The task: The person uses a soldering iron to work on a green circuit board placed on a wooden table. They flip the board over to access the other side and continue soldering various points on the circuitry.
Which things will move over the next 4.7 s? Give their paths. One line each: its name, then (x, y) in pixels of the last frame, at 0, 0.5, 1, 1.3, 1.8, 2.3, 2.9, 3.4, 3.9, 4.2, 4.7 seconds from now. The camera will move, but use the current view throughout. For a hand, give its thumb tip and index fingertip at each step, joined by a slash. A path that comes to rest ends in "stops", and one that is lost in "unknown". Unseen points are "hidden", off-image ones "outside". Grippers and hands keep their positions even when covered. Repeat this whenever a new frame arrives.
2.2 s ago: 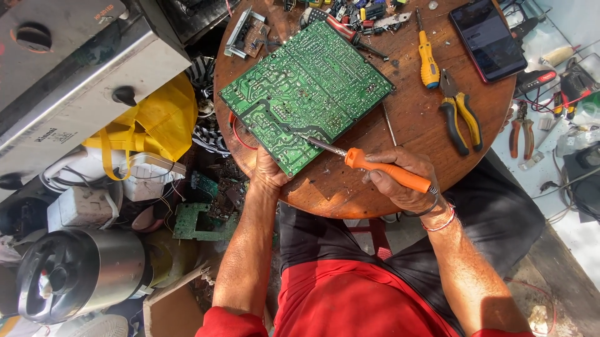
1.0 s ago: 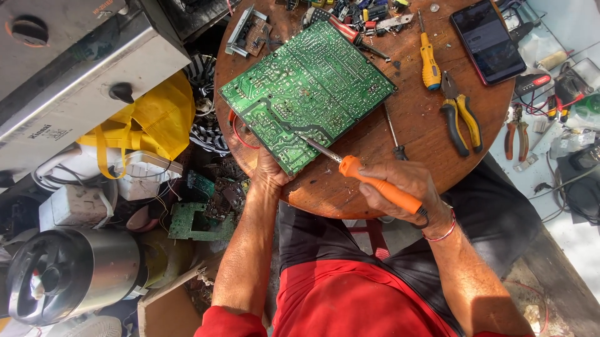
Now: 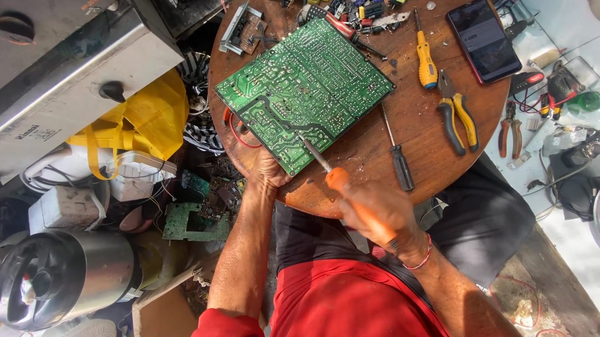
orange-handled soldering iron: (342, 185) (342, 190) (357, 182) (359, 176) (356, 197) (351, 192) (344, 198) (328, 201) (328, 199) (339, 199) (347, 185)
left hand: (294, 140)/(298, 129) (298, 141)/(302, 129) (301, 145)/(304, 135) (300, 147)/(303, 136) (300, 148)/(305, 136) (300, 148)/(306, 135) (300, 150)/(306, 135) (306, 143)/(314, 139) (303, 154)/(309, 152) (298, 158)/(303, 157) (294, 161)/(297, 161)
right hand: (345, 195)/(343, 181) (342, 205)/(337, 197) (365, 193)/(363, 183) (362, 185)/(368, 178) (360, 212)/(359, 201) (353, 208)/(353, 196) (343, 216)/(343, 204) (327, 216)/(327, 197) (326, 211)/(323, 202) (338, 215)/(339, 205) (354, 198)/(354, 187)

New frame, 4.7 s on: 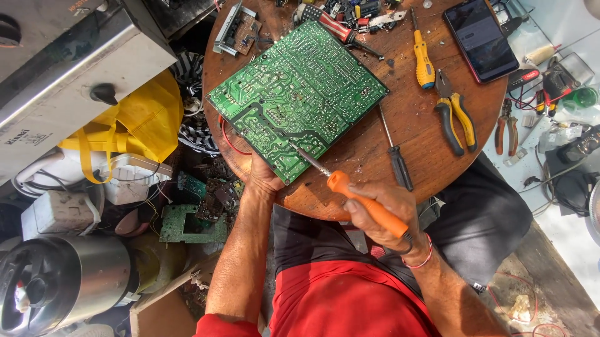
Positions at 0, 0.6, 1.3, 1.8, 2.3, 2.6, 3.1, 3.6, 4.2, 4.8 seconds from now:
orange-handled soldering iron: (344, 186) (361, 145) (379, 146) (391, 181) (397, 187) (396, 190) (431, 152) (428, 147) (430, 152) (473, 147)
large green and tan circuit board: (298, 99) (296, 98) (303, 101) (307, 109) (317, 115) stops
small grey electronic component: hidden hidden hidden hidden (320, 221) (350, 215) (376, 186) (389, 177) (399, 184) (383, 175)
left hand: (290, 161)/(293, 161) (285, 166)/(287, 168) (305, 158)/(305, 163) (312, 179)/(309, 185) (324, 222)/(324, 223) (351, 217)/(352, 210) (380, 195)/(374, 193) (392, 179)/(390, 179) (397, 185)/(397, 189) (379, 173)/(381, 184)
right hand: (351, 200)/(351, 188) (379, 147)/(369, 140) (399, 154)/(391, 139) (391, 206)/(395, 190) (396, 214)/(399, 198) (386, 218)/(396, 203) (407, 193)/(428, 171) (407, 190)/(427, 167) (408, 192)/(426, 171) (441, 185)/(466, 166)

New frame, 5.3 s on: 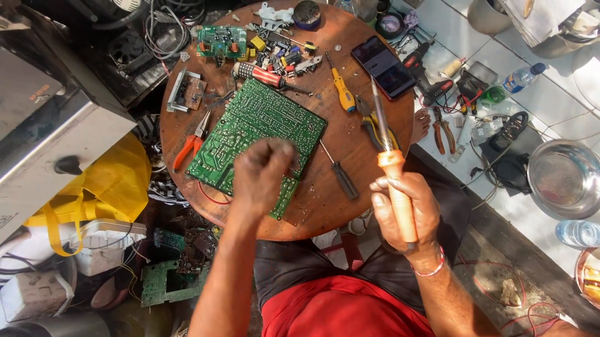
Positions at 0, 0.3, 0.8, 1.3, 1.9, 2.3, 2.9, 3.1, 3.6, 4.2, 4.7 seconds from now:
orange-handled soldering iron: (392, 165) (403, 184) (379, 204) (339, 236) (320, 255) (331, 272) (324, 267) (323, 259) (315, 220) (301, 193) (299, 192)
left hand: (291, 146)/(295, 154) (275, 77)/(282, 78) (193, 140)/(200, 164) (250, 199)/(252, 195) (254, 190)/(254, 204) (248, 190)/(240, 186) (256, 192)/(248, 183) (257, 187)/(246, 177) (253, 184)/(243, 186) (258, 185)/(257, 203) (250, 191)/(249, 218)
right hand: (378, 196)/(390, 181) (394, 212)/(402, 198) (373, 231)/(378, 218) (338, 265)/(339, 248) (317, 283)/(318, 270) (327, 298)/(332, 288) (324, 294)/(325, 280) (323, 286)/(323, 272) (314, 238)/(321, 245) (299, 221)/(293, 203) (292, 214)/(294, 202)

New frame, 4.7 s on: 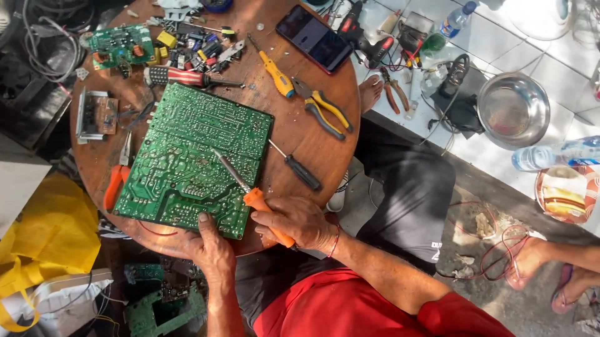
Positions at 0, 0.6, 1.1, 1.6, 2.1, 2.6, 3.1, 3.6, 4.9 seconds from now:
orange-handled soldering iron: (257, 200) (262, 194) (259, 196) (263, 197) (222, 203) (220, 196) (209, 135) (192, 99) (228, 56)
large green and tan circuit board: (195, 160) (198, 160) (197, 156) (198, 157) (197, 160) (192, 174) (177, 162) (166, 138) (189, 105)
left hand: (203, 213)/(211, 241) (206, 208)/(198, 206) (214, 197)/(208, 201) (179, 209)/(173, 201) (147, 222)/(174, 188) (171, 231)/(182, 194) (186, 205)/(142, 172) (189, 164)/(143, 157) (189, 129)/(150, 112)
right hand: (256, 225)/(253, 214) (261, 223)/(254, 210) (264, 226)/(254, 214) (267, 225)/(258, 211) (221, 253)/(217, 218) (223, 240)/(219, 211) (207, 197)/(219, 149) (193, 160)/(206, 105) (240, 104)/(246, 59)

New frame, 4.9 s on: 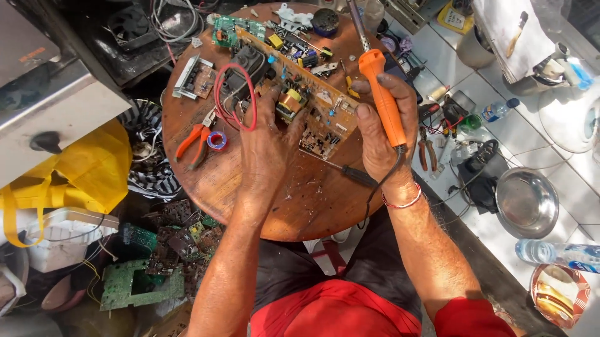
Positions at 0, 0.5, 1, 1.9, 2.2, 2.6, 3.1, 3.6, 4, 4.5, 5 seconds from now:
orange-handled soldering iron: (373, 66) (378, 60) (380, 55) (376, 54) (378, 55) (384, 43) (380, 42) (380, 45) (389, 46) (400, 48) (407, 58)
large green and tan circuit board: (302, 94) (309, 87) (313, 94) (306, 93) (307, 92) (312, 85) (308, 87) (308, 89) (315, 87) (323, 87) (328, 93)
left hand: (300, 110)/(277, 87) (306, 108)/(284, 79) (274, 118)/(278, 76) (252, 146)/(246, 137) (264, 139)/(237, 120) (269, 136)/(246, 118) (267, 136)/(245, 117) (267, 135)/(243, 118) (268, 134)/(243, 116) (281, 109)/(244, 81) (284, 109)/(265, 86)
right hand: (363, 104)/(385, 72) (369, 91)/(388, 66) (377, 89)/(391, 66) (375, 86)/(388, 64) (374, 88)/(388, 63) (379, 81)/(392, 57) (371, 71)/(389, 48) (373, 71)/(389, 52) (381, 73)/(398, 56) (393, 82)/(411, 62) (402, 90)/(416, 69)

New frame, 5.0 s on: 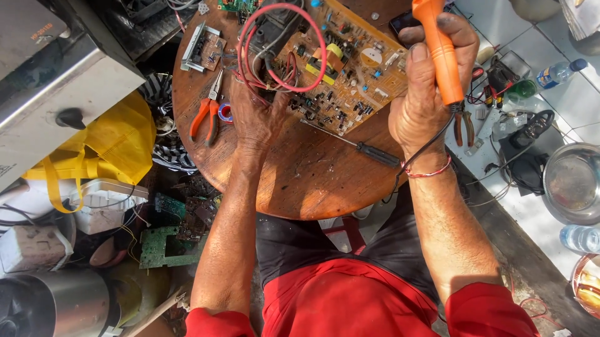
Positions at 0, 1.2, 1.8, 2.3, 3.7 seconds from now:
orange-handled soldering iron: (427, 11) (484, 42) (498, 67) (492, 127) (388, 142)
large green and tan circuit board: (333, 61) (380, 89) (384, 106) (360, 160) (301, 159)
left hand: (287, 81)/(267, 55) (324, 119)/(318, 112) (335, 135)/(321, 129) (320, 171)/(305, 158) (260, 180)/(262, 179)
right hand: (419, 54)/(440, 25) (488, 79)/(505, 57) (502, 99)/(514, 83) (484, 168)/(502, 148) (366, 171)/(382, 157)

